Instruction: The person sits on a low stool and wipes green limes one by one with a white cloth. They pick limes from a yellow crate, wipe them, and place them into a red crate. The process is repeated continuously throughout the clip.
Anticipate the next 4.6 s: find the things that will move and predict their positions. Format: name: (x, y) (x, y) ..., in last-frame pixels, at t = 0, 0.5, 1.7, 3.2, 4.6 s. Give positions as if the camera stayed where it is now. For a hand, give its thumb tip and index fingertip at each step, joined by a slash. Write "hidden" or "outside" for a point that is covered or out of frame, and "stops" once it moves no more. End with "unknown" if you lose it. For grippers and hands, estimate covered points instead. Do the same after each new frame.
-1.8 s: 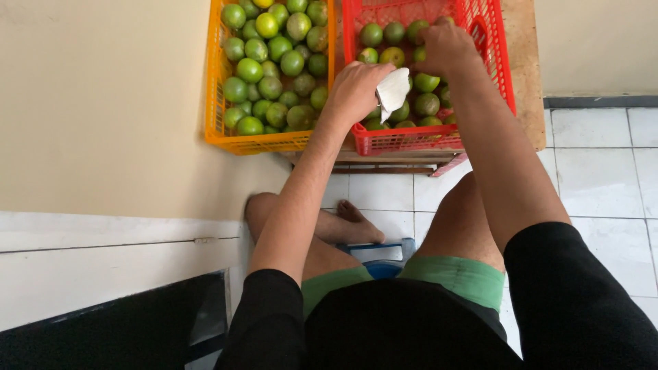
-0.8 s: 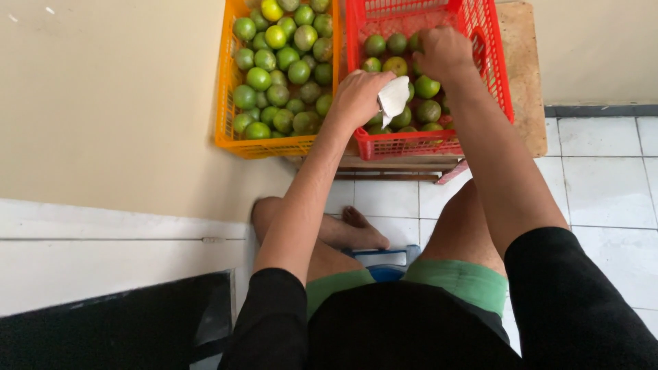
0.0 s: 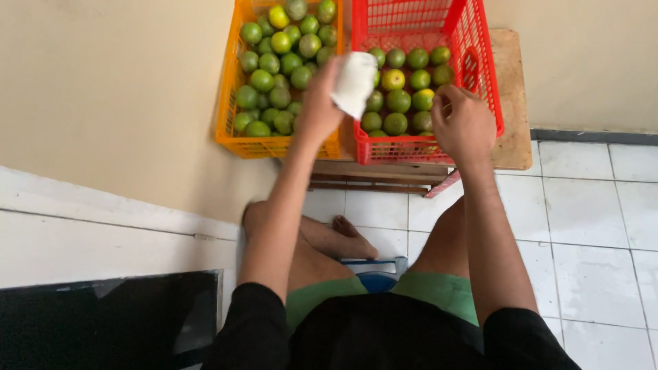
white cloth: (355, 83) (260, 109) (255, 111) (247, 85) (411, 80)
green lime: hidden hidden (385, 76) (402, 77) (420, 68)
left hand: (357, 100)/(350, 54) (252, 119)/(244, 90) (264, 114)/(249, 90) (239, 75)/(225, 56) (413, 75)/(419, 35)
right hand: (438, 98)/(438, 104) (433, 96)/(431, 97) (373, 95)/(386, 62) (392, 90)/(395, 60) (410, 95)/(416, 53)

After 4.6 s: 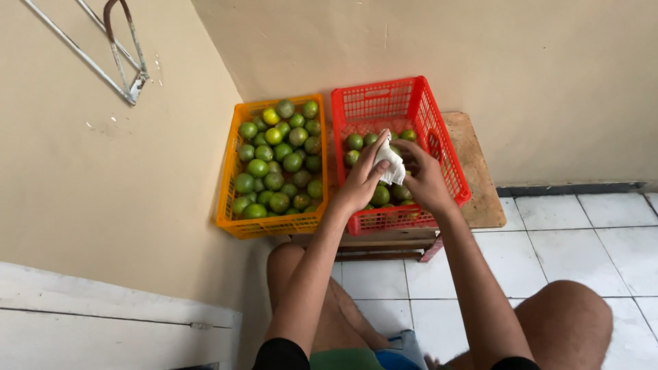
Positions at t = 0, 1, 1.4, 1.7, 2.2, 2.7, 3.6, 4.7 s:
left hand: (391, 159)/(391, 130) (391, 160)/(389, 135) (394, 163)/(390, 135) (396, 164)/(394, 134) (394, 164)/(391, 134) (409, 184)/(418, 156) (389, 164)/(390, 135) (397, 180)/(410, 162)

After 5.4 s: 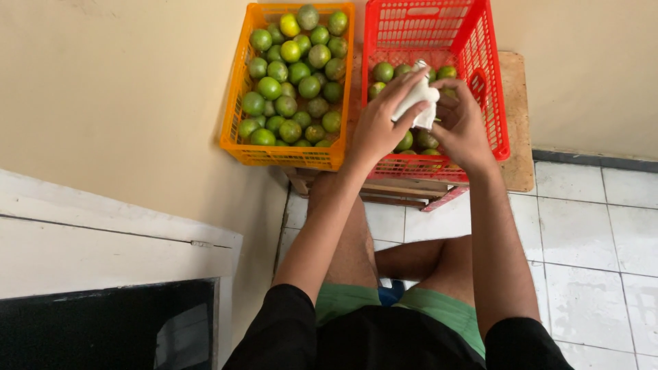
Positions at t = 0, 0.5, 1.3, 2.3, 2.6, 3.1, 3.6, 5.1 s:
white cloth: (418, 100) (423, 102) (457, 86) (431, 105) (430, 96) (413, 85) (431, 92) (449, 94)
green lime: hidden hidden (412, 97) (416, 95) (417, 97) (417, 98) (417, 98) (426, 99)
left hand: (427, 103)/(427, 68) (416, 126)/(437, 80) (421, 114)/(413, 83) (419, 111)/(416, 81) (420, 113)/(413, 83) (415, 110)/(411, 86) (422, 112)/(415, 85) (427, 117)/(426, 83)
right hand: (417, 121)/(429, 88) (417, 111)/(420, 87) (463, 86)/(475, 71) (428, 109)/(428, 72) (434, 116)/(424, 75) (432, 116)/(408, 80) (435, 109)/(425, 73) (431, 105)/(443, 75)

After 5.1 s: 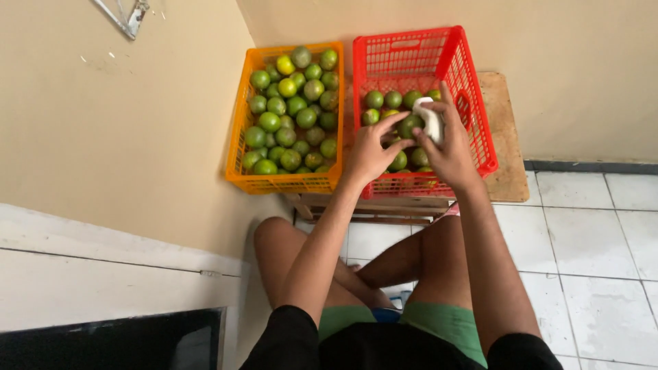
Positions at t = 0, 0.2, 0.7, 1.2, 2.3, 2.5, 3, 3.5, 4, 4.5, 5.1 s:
right hand: (415, 132)/(423, 104) (396, 145)/(396, 123) (413, 137)/(428, 93) (422, 138)/(419, 105) (419, 123)/(417, 104) (404, 137)/(405, 108) (420, 131)/(409, 108) (405, 142)/(399, 115) (423, 129)/(409, 105) (404, 141)/(407, 111) (413, 136)/(413, 108)

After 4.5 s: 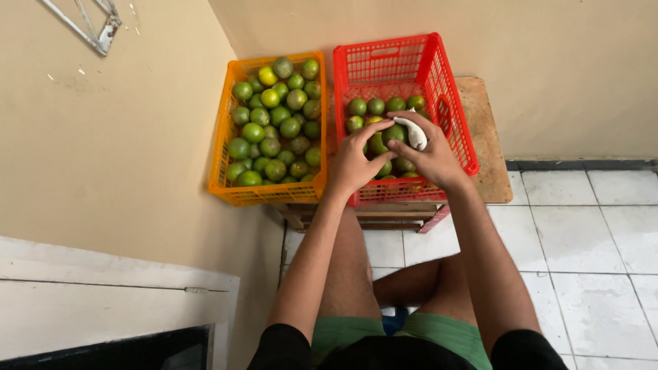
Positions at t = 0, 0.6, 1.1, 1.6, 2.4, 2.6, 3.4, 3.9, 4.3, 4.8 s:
white cloth: (413, 132) (412, 132) (413, 130) (398, 135) (406, 126) (409, 127) (412, 129) (409, 142) (408, 134) (390, 136)
green lime: (395, 136) (387, 129) (385, 123) (378, 141) (391, 135) (391, 130) (396, 136) (394, 135) (381, 126) (371, 135)
left hand: (395, 157)/(396, 122) (394, 144)/(380, 110) (391, 139)/(381, 108) (387, 148)/(389, 122) (395, 152)/(389, 122) (394, 150)/(386, 120) (400, 150)/(389, 128) (398, 150)/(389, 123) (385, 136)/(377, 117) (325, 137)/(320, 125)
right hand: (385, 148)/(386, 118) (393, 142)/(392, 115) (390, 142)/(392, 113) (384, 146)/(375, 122) (397, 130)/(385, 109) (395, 132)/(386, 110) (395, 132)/(390, 114) (416, 118)/(393, 123) (398, 143)/(398, 120) (373, 149)/(379, 121)

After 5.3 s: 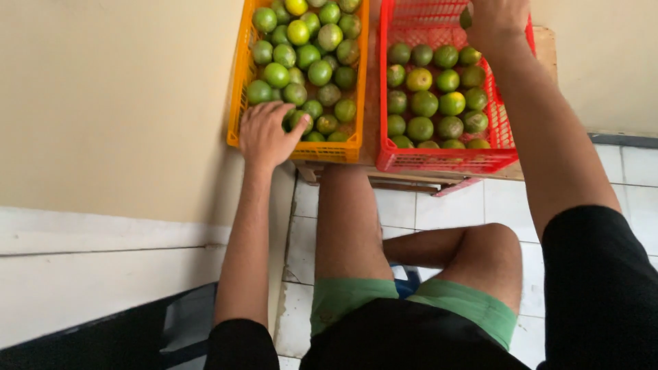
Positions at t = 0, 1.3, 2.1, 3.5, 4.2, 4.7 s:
white cloth: hidden (500, 17) (457, 111) hidden (495, 92) (502, 84)
green lime: hidden hidden hidden (476, 68) (461, 94) (457, 84)
left hand: (308, 118)/(293, 107) (308, 114)/(295, 110) (312, 126)/(294, 127) (466, 85)/(497, 64) (453, 106)/(480, 89) (426, 112)/(472, 84)

